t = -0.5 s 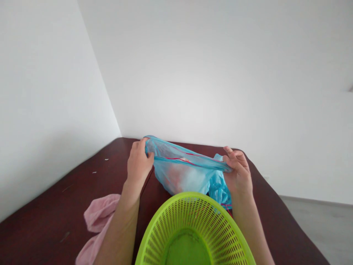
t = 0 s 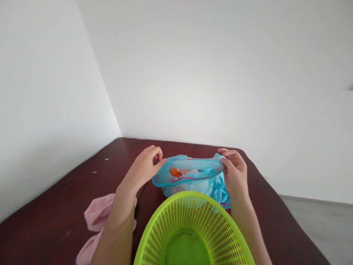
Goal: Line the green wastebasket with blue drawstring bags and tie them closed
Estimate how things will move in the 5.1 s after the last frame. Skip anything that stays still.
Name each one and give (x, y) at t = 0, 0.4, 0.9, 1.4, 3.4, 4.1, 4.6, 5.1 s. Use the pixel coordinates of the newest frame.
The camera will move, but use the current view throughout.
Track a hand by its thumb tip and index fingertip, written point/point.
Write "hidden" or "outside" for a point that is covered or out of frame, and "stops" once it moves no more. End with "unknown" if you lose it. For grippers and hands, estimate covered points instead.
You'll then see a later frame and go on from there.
blue drawstring bag: (189, 177) (191, 177) (197, 178) (190, 184) (183, 173) (177, 178) (178, 185) (174, 182)
white plastic bag with orange print: (181, 173) (184, 170) (187, 175) (187, 173) (181, 164) (173, 163) (182, 170) (189, 171)
left hand: (165, 161)/(161, 162) (183, 176)/(186, 162) (184, 192)/(185, 163) (185, 186)/(189, 165) (178, 172)/(180, 163) (163, 159)/(167, 157) (178, 169)/(172, 173) (186, 183)/(182, 178)
right hand: (220, 157)/(225, 157) (205, 177)/(202, 173) (216, 173)/(210, 170) (195, 168)/(193, 169) (201, 174)/(196, 172) (195, 190)/(199, 195) (188, 175)/(190, 171) (187, 186)/(192, 176)

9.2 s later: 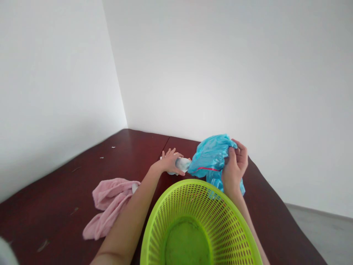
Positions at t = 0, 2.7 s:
blue drawstring bag: (211, 155) (195, 157)
white plastic bag with orange print: (180, 164) (174, 171)
left hand: (183, 177)/(183, 156) (173, 135)/(167, 122)
right hand: (231, 147)/(232, 142) (227, 146)/(225, 146)

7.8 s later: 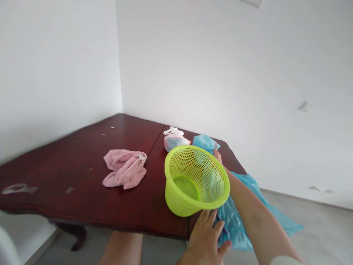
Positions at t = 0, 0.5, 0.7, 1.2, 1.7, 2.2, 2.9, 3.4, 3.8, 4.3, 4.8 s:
blue drawstring bag: hidden (292, 146) outside hidden hidden hidden hidden hidden hidden hidden hidden
left hand: (230, 247)/(225, 222) (234, 235)/(225, 213) outside/(253, 246) outside outside outside outside unknown

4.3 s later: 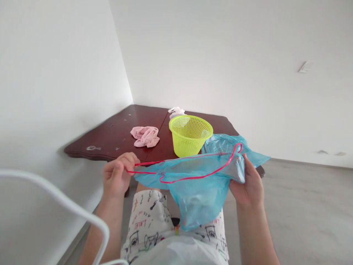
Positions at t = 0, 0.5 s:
blue drawstring bag: (197, 188) (198, 198)
left hand: (125, 163)/(133, 174) (193, 181)/(191, 177)
right hand: (243, 153)/(235, 153) (233, 156)/(223, 174)

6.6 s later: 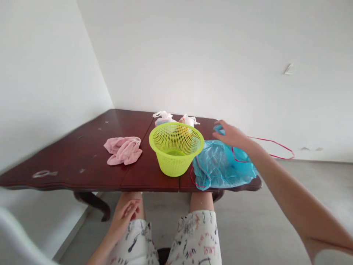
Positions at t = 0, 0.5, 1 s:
blue drawstring bag: (232, 147) (214, 154) (217, 156)
right hand: (214, 133)/(215, 125) (213, 146)/(213, 140) (220, 152)/(219, 150)

